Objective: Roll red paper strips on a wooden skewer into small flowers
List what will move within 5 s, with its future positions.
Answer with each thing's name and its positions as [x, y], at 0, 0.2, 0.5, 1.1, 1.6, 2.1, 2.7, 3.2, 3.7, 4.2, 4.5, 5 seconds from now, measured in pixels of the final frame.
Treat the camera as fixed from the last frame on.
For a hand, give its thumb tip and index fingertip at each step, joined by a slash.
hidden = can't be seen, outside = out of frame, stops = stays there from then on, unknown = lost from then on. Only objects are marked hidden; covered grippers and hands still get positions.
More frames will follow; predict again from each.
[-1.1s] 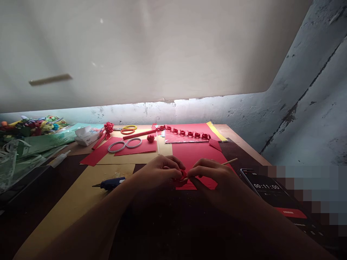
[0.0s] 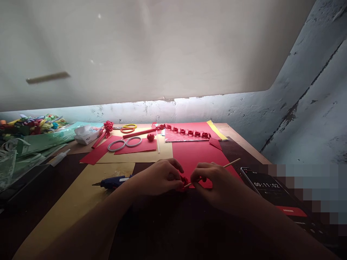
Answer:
wooden skewer: [212, 173] [212, 174] [211, 176] [210, 178] [209, 176] [208, 173] [206, 161] [199, 146] [200, 145] [204, 145] [206, 145] [208, 144]
red paper flower: [183, 183] [183, 184] [184, 185] [183, 184] [183, 184] [183, 185] [184, 182] [185, 171] [186, 169] stops
left hand: [185, 185]/[183, 190] [185, 185]/[186, 191] [186, 185]/[185, 192] [184, 185]/[182, 191] [183, 187]/[185, 192] [184, 187]/[184, 192] [187, 179]/[188, 184] [187, 168]/[188, 173] [189, 167]/[188, 173] stops
right hand: [199, 182]/[194, 187] [197, 184]/[193, 189] [199, 186]/[194, 190] [195, 185]/[192, 191] [193, 184]/[192, 189] [193, 184]/[189, 187] [195, 174]/[190, 175] [186, 175]/[187, 173] [190, 173]/[189, 170] stops

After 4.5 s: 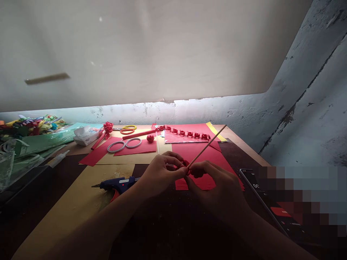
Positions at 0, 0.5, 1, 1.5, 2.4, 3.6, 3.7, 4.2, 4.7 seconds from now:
wooden skewer: [206, 147] [208, 146] [214, 149] [214, 150] [213, 152] [210, 148] [214, 154] [212, 150] [215, 153]
right hand: [191, 174]/[190, 173] [191, 174]/[192, 172] [198, 157]/[197, 170] [195, 158]/[197, 171] [195, 158]/[197, 172] [193, 161]/[193, 174] stops

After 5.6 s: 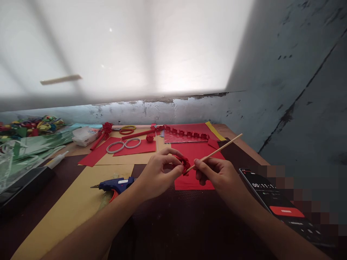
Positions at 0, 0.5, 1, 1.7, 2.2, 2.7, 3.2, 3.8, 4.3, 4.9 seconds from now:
wooden skewer: [214, 152] [215, 152] [213, 152] [212, 151] [200, 140] [201, 141] [200, 140] [199, 140] [203, 140] [208, 140]
left hand: [184, 166]/[186, 174] [185, 167]/[188, 176] [187, 169]/[190, 177] [187, 171]/[190, 178] [186, 163]/[190, 170] stops
right hand: [194, 159]/[195, 173] [196, 158]/[199, 173] [193, 160]/[196, 174] [191, 162]/[196, 175] [186, 171]/[188, 165] [188, 171]/[189, 168] [190, 172]/[190, 168] [190, 171]/[190, 167] [190, 172]/[191, 169] [189, 172]/[191, 170]

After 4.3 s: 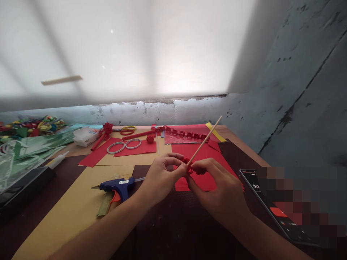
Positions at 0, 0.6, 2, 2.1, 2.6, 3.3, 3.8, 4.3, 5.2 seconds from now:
wooden skewer: [204, 142] [209, 141] [217, 150] [216, 149] [214, 149] [207, 147] [215, 149] [211, 148] [211, 147]
left hand: [189, 165]/[191, 172] [190, 164]/[192, 172] [194, 170]/[195, 177] [193, 170]/[195, 177] [190, 170]/[189, 174] [189, 168]/[191, 174] stops
right hand: [191, 173]/[192, 170] [190, 173]/[192, 171] [198, 161]/[199, 174] [197, 161]/[199, 173] [199, 158]/[199, 173] [197, 158]/[198, 173] stops

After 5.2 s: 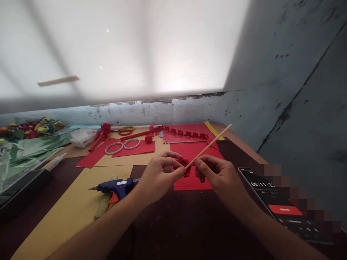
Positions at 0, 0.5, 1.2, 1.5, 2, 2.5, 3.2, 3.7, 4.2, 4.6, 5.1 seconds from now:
wooden skewer: [208, 146] [209, 147] [209, 147] [207, 147] [210, 148] [210, 148] [221, 143] [196, 150] [196, 150] [195, 151] [192, 159]
red paper flower: [185, 168] [185, 168] [186, 168] [186, 169] [185, 169] [185, 169] [184, 168] [183, 163] stops
left hand: [188, 169]/[189, 175] [190, 172]/[188, 177] [190, 170]/[190, 178] [190, 170]/[190, 177] [190, 171]/[189, 178] [190, 171]/[189, 178] [186, 165]/[191, 175] [186, 168]/[187, 166] [188, 170]/[190, 166] stops
right hand: [193, 158]/[196, 173] [194, 159]/[197, 173] [193, 158]/[196, 172] [193, 158]/[196, 172] [194, 158]/[198, 173] [194, 157]/[197, 172] [208, 150]/[207, 162] [188, 169]/[191, 168] [188, 168]/[190, 165] stops

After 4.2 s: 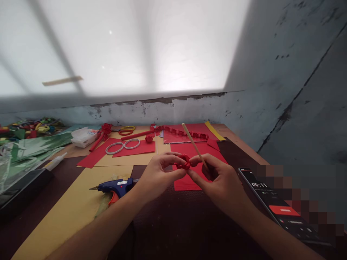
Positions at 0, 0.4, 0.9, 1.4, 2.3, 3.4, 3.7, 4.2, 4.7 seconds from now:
wooden skewer: [197, 150] [196, 151] [193, 159] [190, 162] [190, 163] [225, 136] [215, 150] [208, 156] [208, 156]
red paper flower: [184, 162] [184, 161] [184, 161] [183, 166] [183, 166] [180, 172] [183, 175] [187, 174] [188, 175]
left hand: [189, 170]/[191, 167] [189, 167]/[191, 166] [188, 166]/[191, 167] [190, 168]/[193, 165] [188, 162]/[192, 164] [183, 158]/[183, 179] [187, 163]/[189, 177] [189, 163]/[193, 176] [190, 168]/[192, 180]
right hand: [189, 169]/[191, 165] [188, 170]/[190, 163] [190, 170]/[189, 163] [191, 170]/[190, 164] [191, 172]/[188, 164] [214, 148]/[201, 156] [205, 150]/[202, 163] [197, 155]/[193, 169] [197, 155]/[193, 169]

